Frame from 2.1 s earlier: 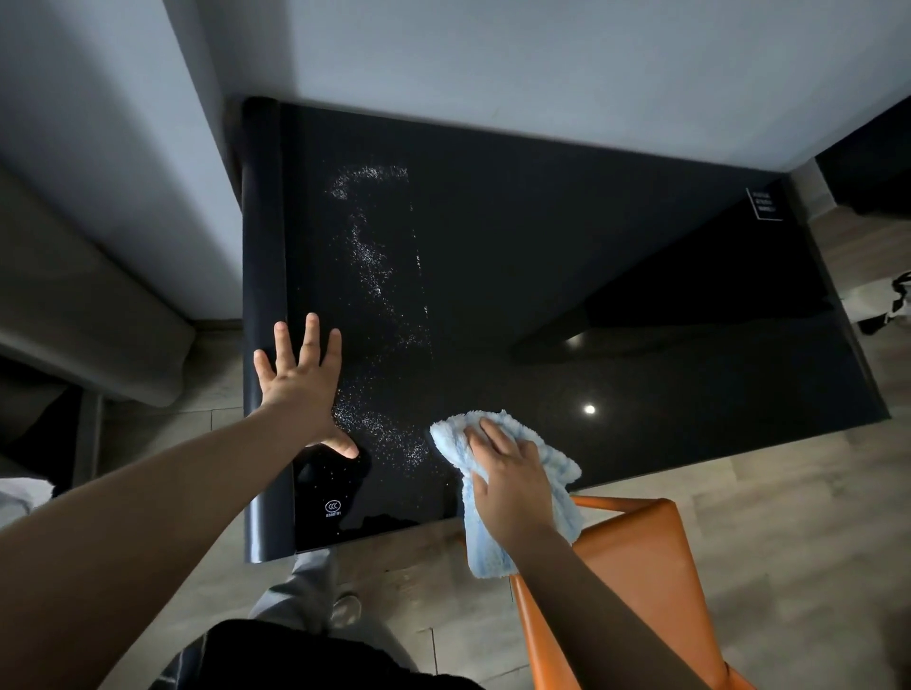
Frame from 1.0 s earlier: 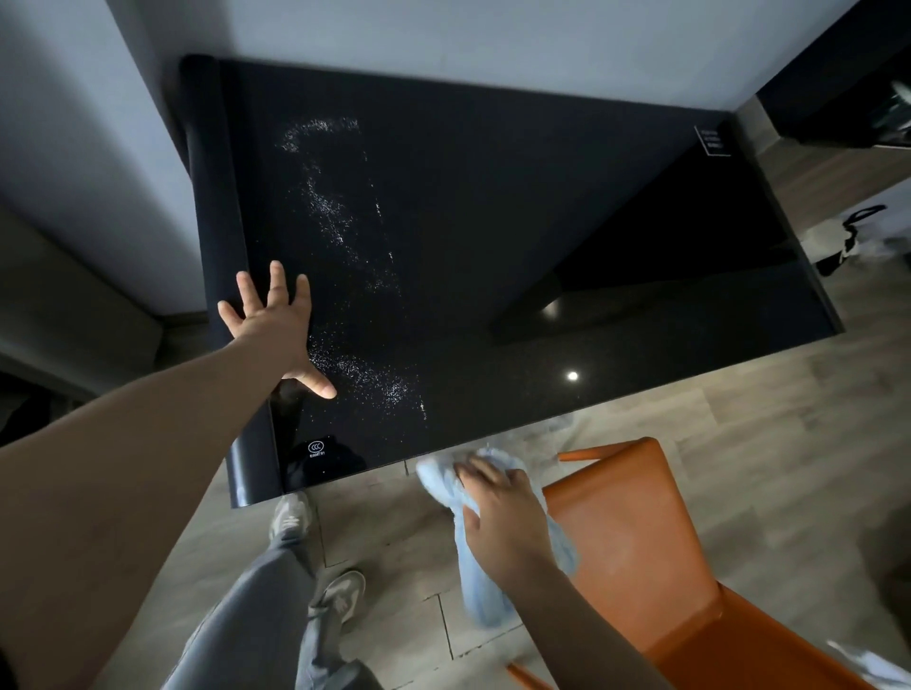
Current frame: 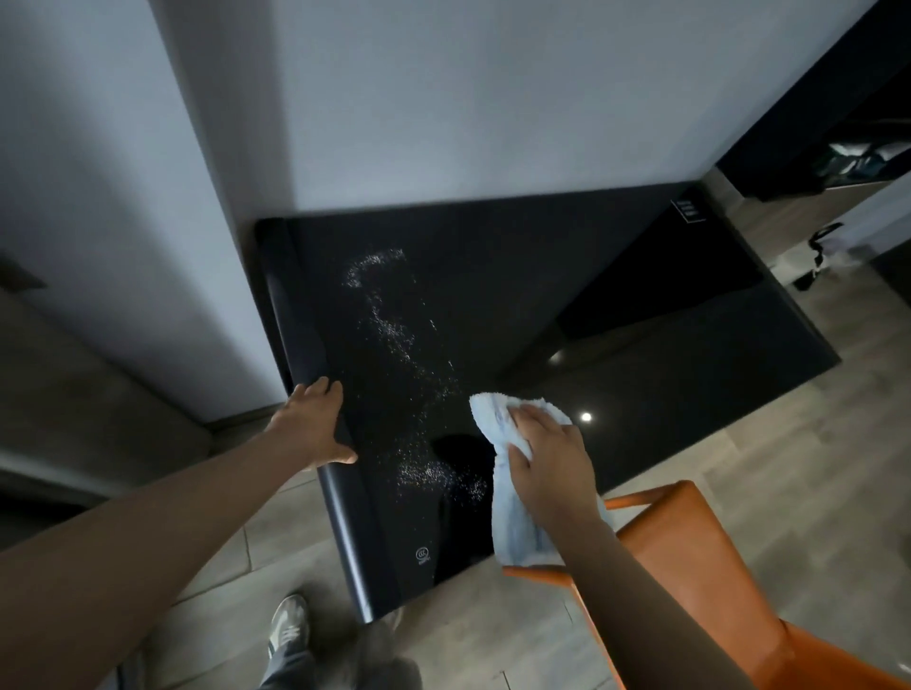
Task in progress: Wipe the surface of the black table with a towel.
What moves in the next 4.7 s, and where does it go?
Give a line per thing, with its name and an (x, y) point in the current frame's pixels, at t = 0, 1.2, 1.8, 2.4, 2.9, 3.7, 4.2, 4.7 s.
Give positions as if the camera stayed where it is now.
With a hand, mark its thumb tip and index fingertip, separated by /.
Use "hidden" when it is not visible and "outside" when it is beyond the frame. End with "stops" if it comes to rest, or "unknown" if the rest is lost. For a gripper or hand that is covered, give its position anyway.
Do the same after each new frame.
light blue towel: (530, 477) (435, 248) (417, 239) (430, 262) (439, 282) (455, 319) (467, 346) (478, 375)
left hand: (361, 456)/(337, 373) (374, 415)/(332, 329) stops
right hand: (514, 441)/(514, 403) (409, 213)/(408, 200) (386, 211)/(382, 205) (397, 240)/(393, 233) (406, 263)/(401, 250) (422, 299)/(417, 284) (433, 327)/(426, 309) (447, 358)/(438, 335)

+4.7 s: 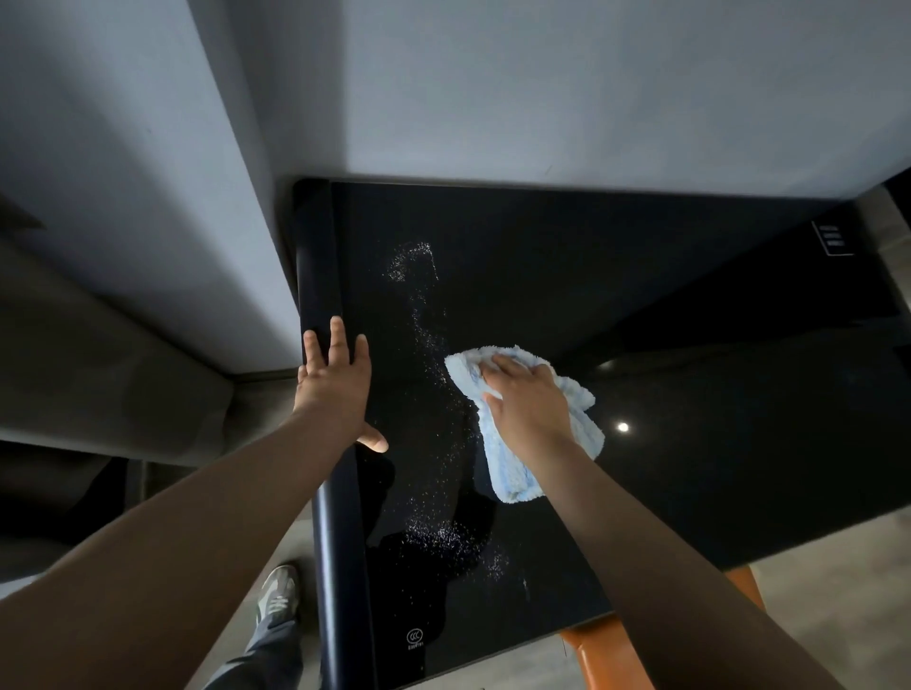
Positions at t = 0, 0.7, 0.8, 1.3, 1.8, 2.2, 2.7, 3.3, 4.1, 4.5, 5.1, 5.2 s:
light blue towel: (524, 418) (532, 481) (532, 488) (539, 539) (548, 605) (559, 676) outside outside (510, 339) (469, 251) (445, 231) (445, 231)
left hand: (386, 447)/(360, 331) (389, 446)/(365, 347) (388, 451)/(369, 357) (374, 574)/(376, 421) (372, 579)/(378, 421) (373, 584)/(379, 423) (370, 587)/(379, 424) (373, 569)/(382, 418) (370, 399)/(346, 295) stops
right hand: (490, 390)/(484, 356) (497, 450)/(491, 413) (497, 454)/(492, 417) (504, 501)/(498, 460) (508, 611)/(507, 558) outside/(523, 629) (535, 688)/(523, 628) (578, 635)/(576, 595) (484, 292)/(484, 271) (443, 207)/(446, 202) (410, 197)/(408, 173) (411, 199)/(408, 177)

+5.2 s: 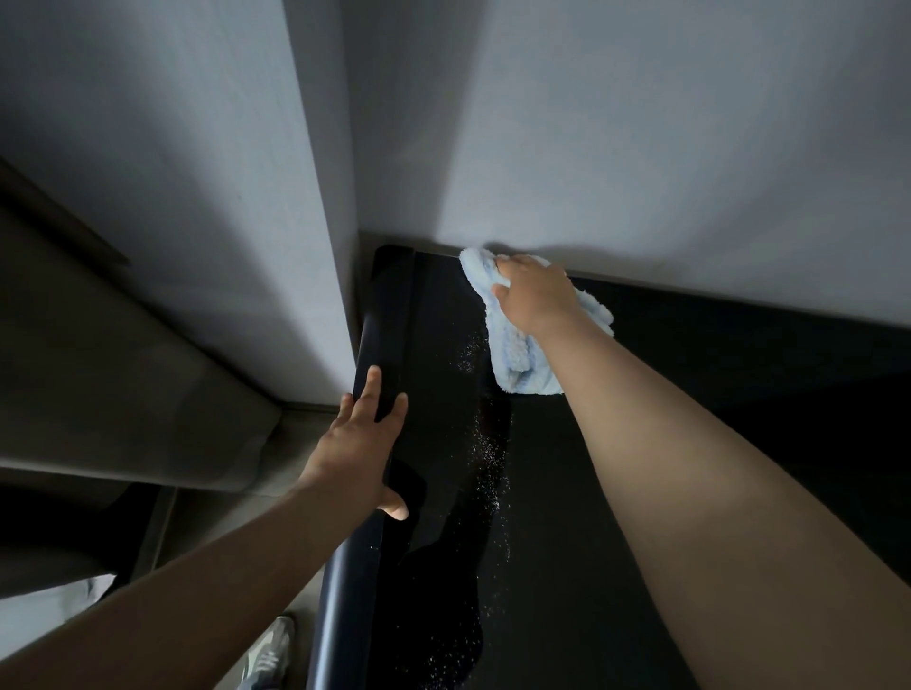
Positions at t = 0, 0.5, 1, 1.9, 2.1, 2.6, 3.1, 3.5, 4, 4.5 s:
light blue towel: (528, 322) (534, 352) (536, 379) (541, 471) (543, 489) (542, 553) (545, 621) outside outside outside
left hand: (411, 509)/(408, 384) (410, 508)/(408, 384) (407, 513)/(406, 385) (404, 515)/(406, 387) (402, 516)/(406, 388) (406, 537)/(413, 428) outside/(394, 512) outside/(394, 514) stops
right hand: (498, 282)/(498, 257) (496, 317)/(498, 287) (496, 342)/(498, 308) (502, 433)/(502, 388) (501, 450)/(502, 403) (500, 511)/(505, 459) (498, 575)/(503, 517) (502, 644)/(504, 577) outside/(504, 682) outside

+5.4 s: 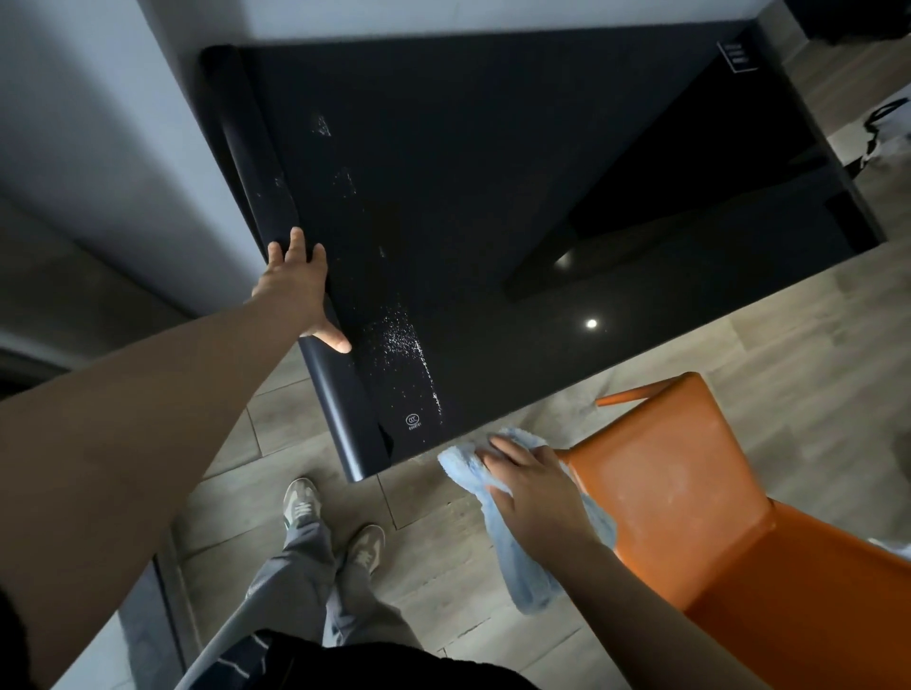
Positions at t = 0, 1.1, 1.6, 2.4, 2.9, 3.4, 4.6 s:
light blue towel: (527, 512) (392, 286) (371, 116) (343, 86) (351, 101) (368, 135) (401, 225)
left hand: (349, 353)/(318, 239) (232, 262)/(221, 192) (284, 214)/(241, 121) (291, 240)/(263, 143) (286, 242)/(262, 147) (288, 242)/(263, 144) (281, 245)/(263, 146)
right hand: (486, 490)/(477, 454) (367, 238)/(365, 202) (334, 67)/(325, 51) (303, 48)/(297, 35) (307, 74)/(303, 56) (330, 108)/(320, 87) (369, 234)/(360, 198)

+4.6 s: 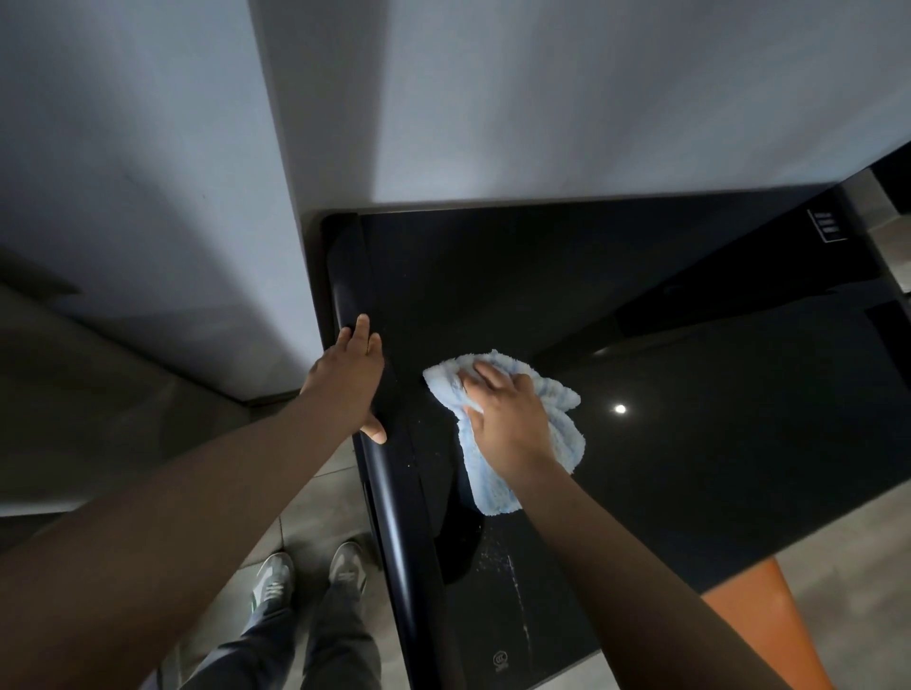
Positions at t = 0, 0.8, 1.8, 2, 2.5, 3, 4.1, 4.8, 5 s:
light blue towel: (505, 425) (522, 490) (549, 610) (553, 638) outside outside (514, 417) (428, 252) (421, 249)
left hand: (381, 440)/(375, 328) (422, 550)/(394, 411) (419, 556)/(398, 412) (420, 558)/(399, 413) (418, 562)/(400, 417) (416, 564)/(401, 417) (376, 435)/(357, 356) (386, 419)/(358, 322) (388, 417)/(360, 320)
right hand: (470, 429)/(465, 390) (484, 497)/(481, 450) (511, 600)/(507, 556) (521, 601)/(507, 553) (526, 673)/(522, 619) outside/(535, 682) (493, 368)/(488, 337) (400, 212)/(396, 198) (387, 214)/(381, 200)

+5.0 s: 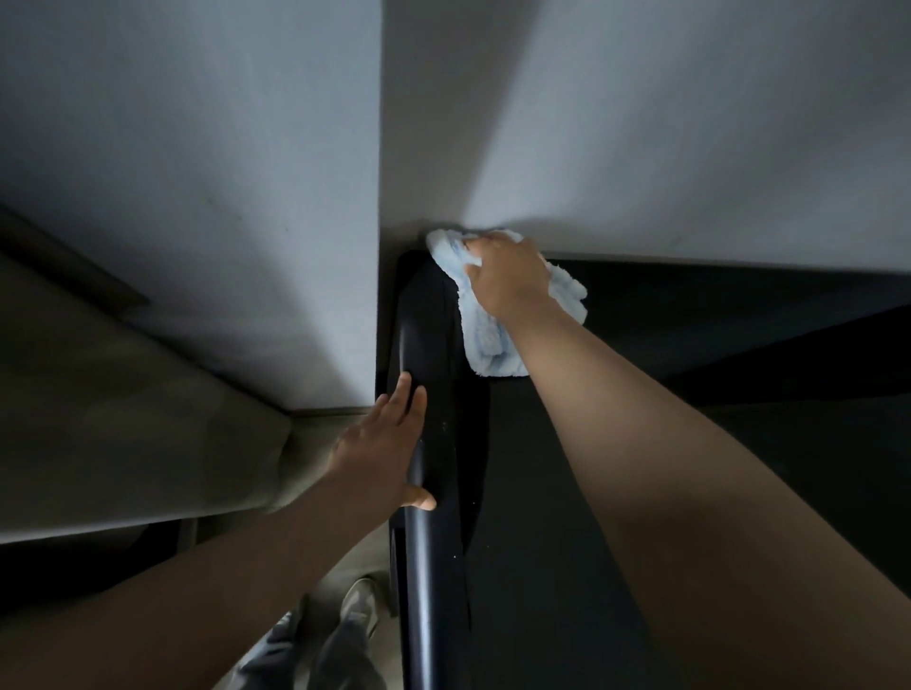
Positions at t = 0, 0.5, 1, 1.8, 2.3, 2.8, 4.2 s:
light blue towel: (503, 302) (506, 321) (515, 373) (523, 474) (530, 546) (533, 671) outside
left hand: (441, 496)/(426, 377) (442, 493)/(427, 375) (439, 499)/(425, 379) (431, 502)/(421, 382) (430, 505)/(422, 384) (415, 573)/(454, 454) (395, 622)/(453, 495)
right hand: (472, 260)/(468, 242) (468, 292)/(467, 266) (478, 345)/(470, 311) (483, 444)/(477, 400) (493, 517)/(482, 470) (492, 643)/(489, 588) outside

